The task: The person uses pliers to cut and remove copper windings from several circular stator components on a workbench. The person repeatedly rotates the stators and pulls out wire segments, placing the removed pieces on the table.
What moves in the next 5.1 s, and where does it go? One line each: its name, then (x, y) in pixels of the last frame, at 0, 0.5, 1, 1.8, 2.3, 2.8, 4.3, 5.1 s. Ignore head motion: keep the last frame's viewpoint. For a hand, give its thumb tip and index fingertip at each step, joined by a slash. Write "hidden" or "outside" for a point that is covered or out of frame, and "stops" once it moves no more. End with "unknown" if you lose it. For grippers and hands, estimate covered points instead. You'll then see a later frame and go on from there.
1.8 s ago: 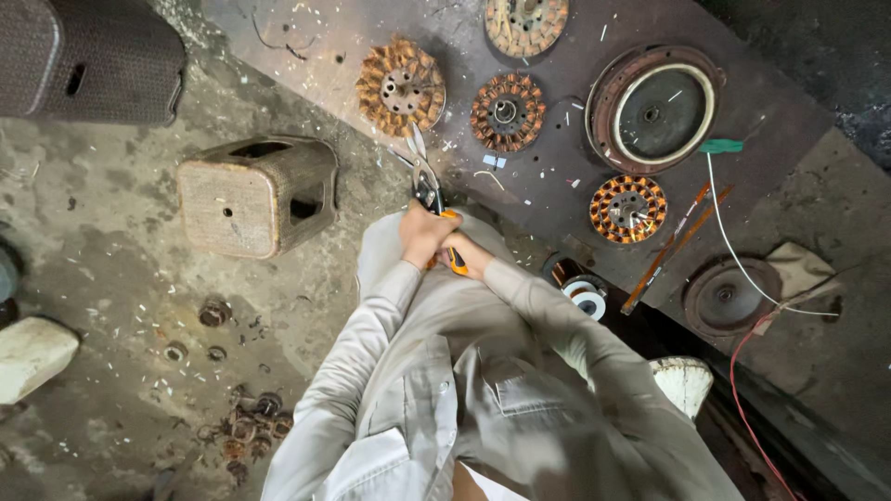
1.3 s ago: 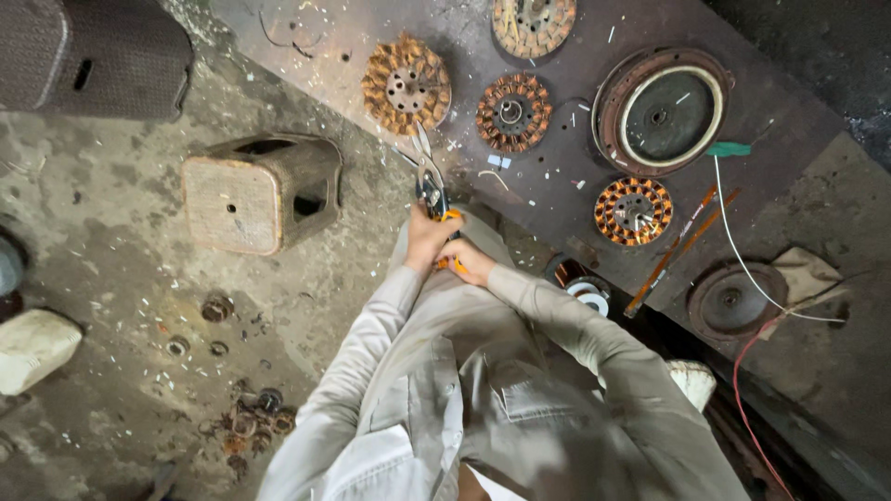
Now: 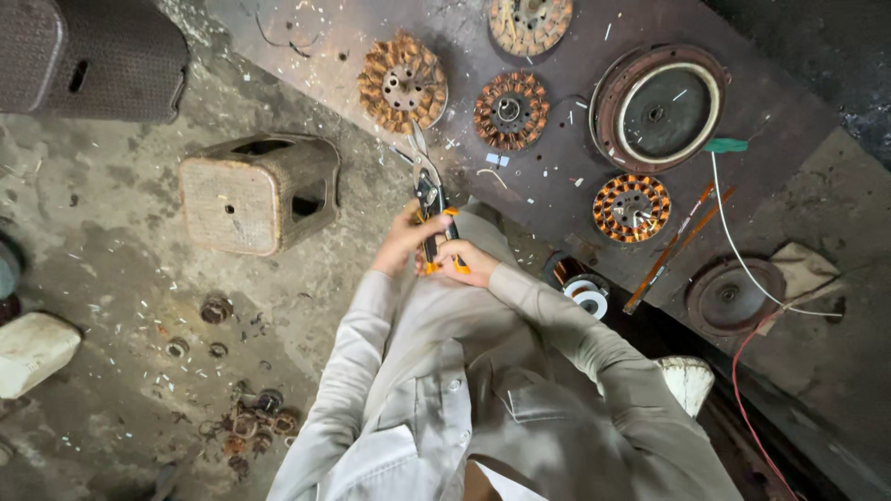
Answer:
metal snips with orange and black handles: (432, 195) (422, 196) (424, 199) (421, 200) (418, 193) (421, 193) (447, 189) (457, 165)
large stator with dull copper windings: (402, 85) (402, 85) (402, 85) (402, 85) (393, 61) (398, 63) (398, 66) (397, 52)
left hand: (446, 221)/(441, 210) (437, 216)/(449, 210) (442, 207)/(446, 215) (409, 180)/(393, 163) (377, 124)/(376, 112) (386, 125)/(384, 115) (401, 132)/(379, 108) (398, 124)/(380, 115)
right hand: (440, 256)/(424, 252) (427, 259)/(415, 262) (424, 267)/(427, 268) (422, 263)/(420, 254) (424, 262)/(421, 252) (419, 255)/(419, 248) (457, 249)/(455, 235) (466, 219)/(466, 207)

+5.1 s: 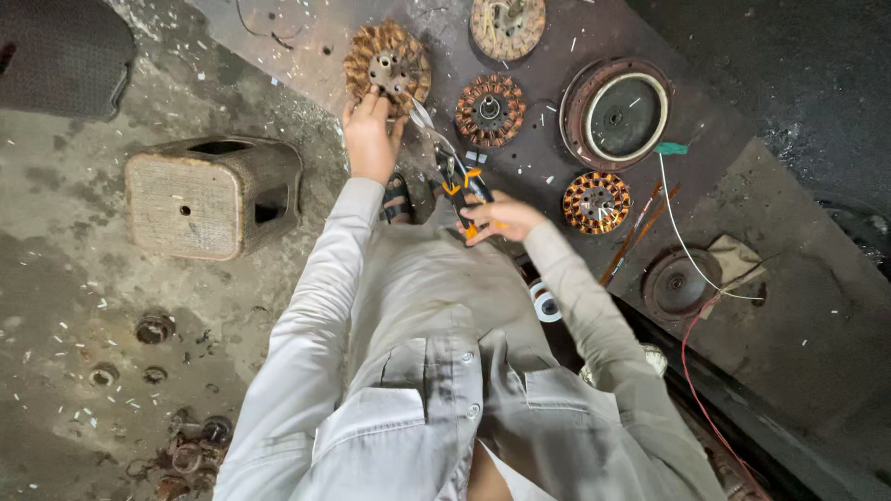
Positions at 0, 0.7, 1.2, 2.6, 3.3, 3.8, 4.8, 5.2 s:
metal snips with orange and black handles: (452, 167) (454, 173) (443, 193) (424, 202) (411, 205) (416, 200) (406, 196) (405, 201)
large stator with dull copper windings: (387, 67) (375, 88) (372, 101) (375, 96) (380, 105) (387, 104) stops
left hand: (401, 125)/(385, 114) (388, 95)/(339, 57) (387, 84)/(373, 52) (394, 95)/(391, 55) (397, 101)/(394, 63) (403, 103)/(402, 65) stops
right hand: (463, 217)/(460, 208) (473, 205)/(470, 203) (461, 228)/(458, 209) (435, 254)/(445, 221) (412, 240)/(433, 206) (417, 236)/(438, 208) (404, 229)/(433, 197) (407, 239)/(425, 213)

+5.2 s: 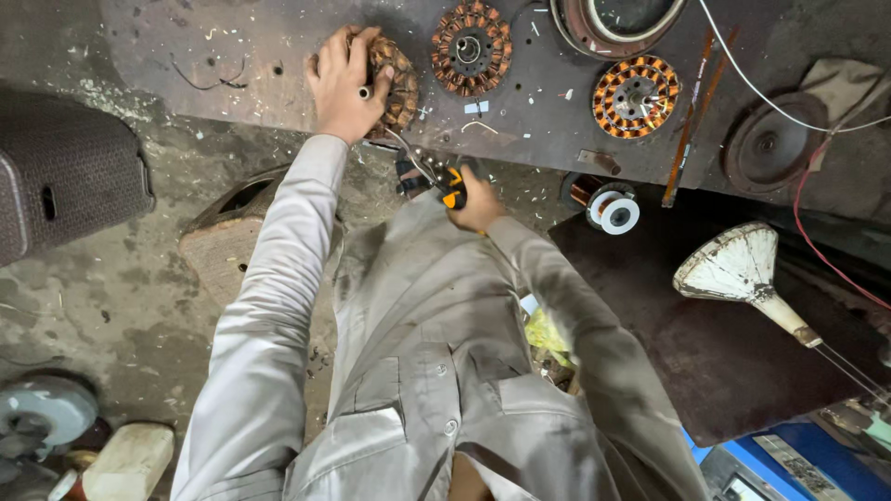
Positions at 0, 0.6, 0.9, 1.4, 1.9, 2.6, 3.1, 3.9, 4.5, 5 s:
large stator with dull copper windings: (373, 85) (370, 83) (370, 83) (364, 87) (364, 87) (364, 87) (364, 87) (375, 68) (370, 59) (372, 58)
left hand: (386, 72)/(371, 29) (385, 75)/(371, 33) (385, 70)/(371, 29) (379, 101)/(313, 76) (450, 165)/(458, 164) (460, 162)/(460, 164) (458, 159)/(444, 167) (359, 73)/(322, 40) (354, 64)/(325, 39) (356, 63)/(320, 31)
right hand: (449, 208)/(457, 174) (447, 201)/(462, 173) (434, 207)/(449, 173) (446, 217)/(457, 190) (448, 218)/(461, 187) (458, 225)/(452, 184) (462, 223)/(455, 198) (469, 228)/(458, 219) (475, 219)/(465, 219) (461, 227)/(452, 227)

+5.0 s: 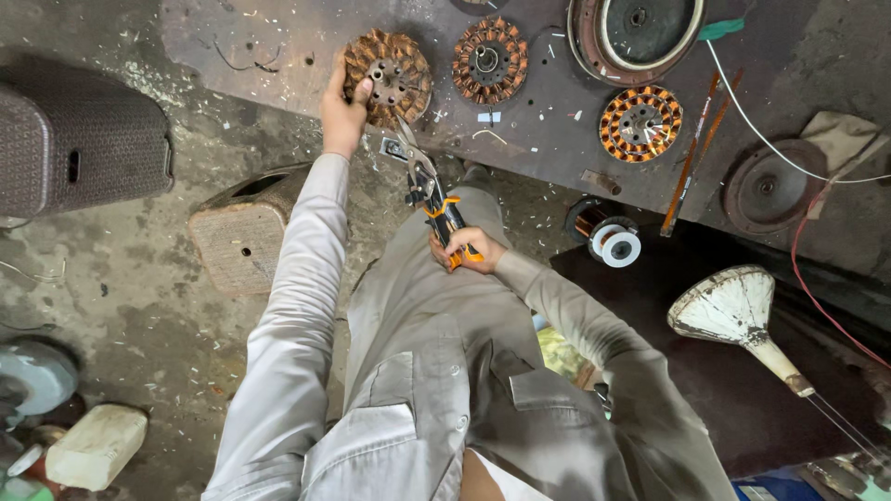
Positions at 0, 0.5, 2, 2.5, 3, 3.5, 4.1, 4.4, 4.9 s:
metal snips with orange and black handles: (430, 192) (425, 189) (481, 197) (485, 197) (478, 208) (479, 205) (468, 200) stops
large stator with dull copper windings: (386, 79) (385, 78) (403, 106) (401, 113) (401, 113) (401, 117) (378, 104) stops
left hand: (371, 81)/(341, 48) (370, 82)/(340, 53) (499, 197)/(474, 183) (415, 92)/(410, 64) (410, 102)/(414, 69) (416, 113)/(390, 80) (493, 207)/(498, 212) (490, 208)/(498, 215) (487, 212)/(505, 217)
right hand: (453, 248)/(444, 247) (448, 250)/(439, 245) (481, 246)/(495, 216) (492, 242)/(495, 233) (493, 252)/(484, 248) (491, 250)/(489, 249) (486, 255)/(487, 253) (481, 256)/(482, 254) (490, 264)/(478, 258)

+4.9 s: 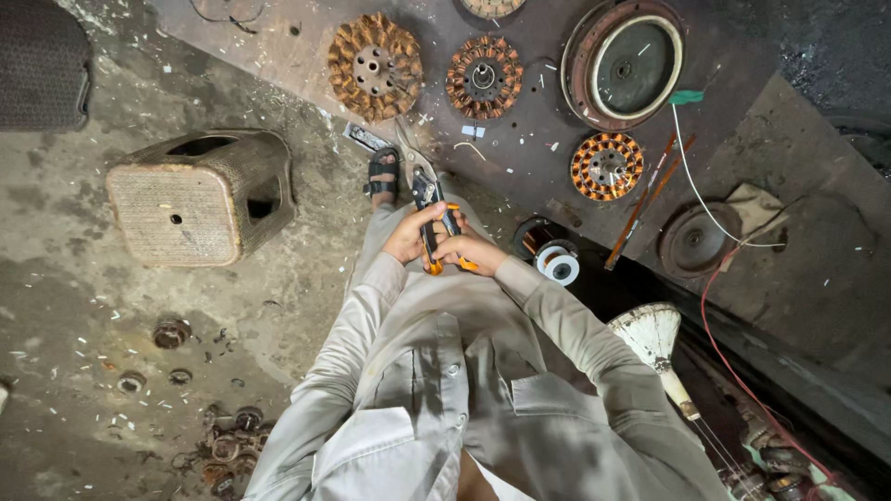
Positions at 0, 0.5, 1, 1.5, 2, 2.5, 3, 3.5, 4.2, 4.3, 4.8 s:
metal snips with orange and black handles: (427, 192) (422, 181) (415, 173) (409, 173) (404, 174) (410, 168) (411, 169) (420, 160) (407, 155) stops
large stator with dull copper windings: (374, 67) (374, 67) (374, 67) (374, 67) (374, 67) (374, 67) (374, 67) (374, 67) (357, 26) (363, 29) (373, 19)
left hand: (442, 204)/(457, 214) (434, 190)/(449, 198) (433, 182)/(439, 190) (430, 183)/(434, 189) (414, 177)/(430, 192) (429, 173)/(433, 185) (424, 170)/(436, 185) (424, 165)/(441, 178) (383, 97)/(353, 41) (379, 78)/(366, 48) (375, 71)/(374, 54)
right hand: (437, 255)/(426, 248) (430, 242)/(419, 237) (416, 236)/(415, 236) (410, 239)/(412, 242) (410, 238)/(406, 233) (409, 226)/(418, 231) (415, 222)/(415, 228) (420, 215)/(417, 219) (412, 211)/(407, 206) (412, 212)/(409, 208) (399, 195)/(405, 197)

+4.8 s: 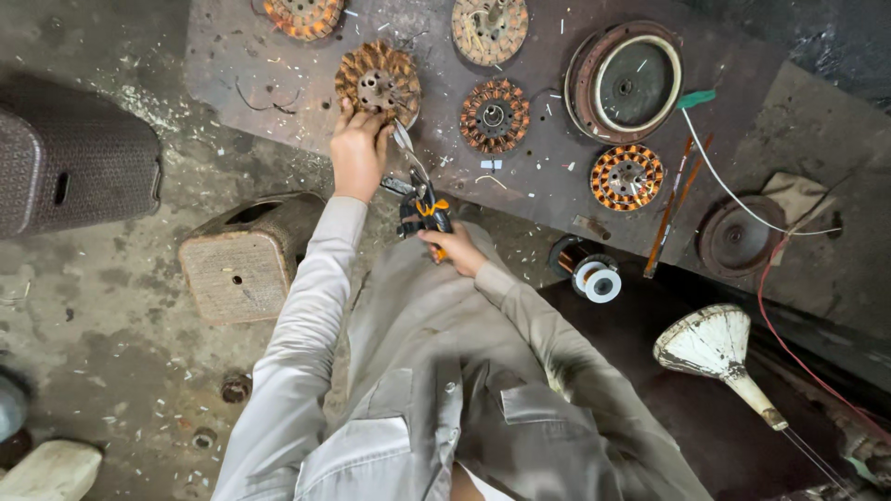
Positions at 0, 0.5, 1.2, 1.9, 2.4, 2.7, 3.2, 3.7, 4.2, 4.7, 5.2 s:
metal snips with orange and black handles: (425, 195) (417, 196) (444, 200) (460, 201) (465, 192) (461, 186) (450, 188) (459, 185) (447, 195) stops
large stator with dull copper windings: (377, 86) (381, 80) (378, 85) (386, 97) (391, 95) (389, 92) (390, 98) (397, 96) (371, 107) stops
left hand: (387, 128)/(384, 113) (380, 120)/(381, 113) (398, 127)/(376, 110) (384, 133)/(383, 120) (404, 150)/(387, 127) (404, 147)/(388, 131) (407, 152)/(386, 135) (409, 146)/(388, 132) (460, 214)/(468, 211) stops
right hand: (424, 235)/(430, 236) (416, 242)/(410, 239) (439, 241)/(438, 235) (469, 250)/(464, 243) (478, 230)/(477, 227) (465, 225)/(465, 222) (478, 236)/(463, 236) (482, 236)/(468, 238) (468, 244)/(461, 246) (463, 250)/(455, 253) (466, 213)/(461, 243)

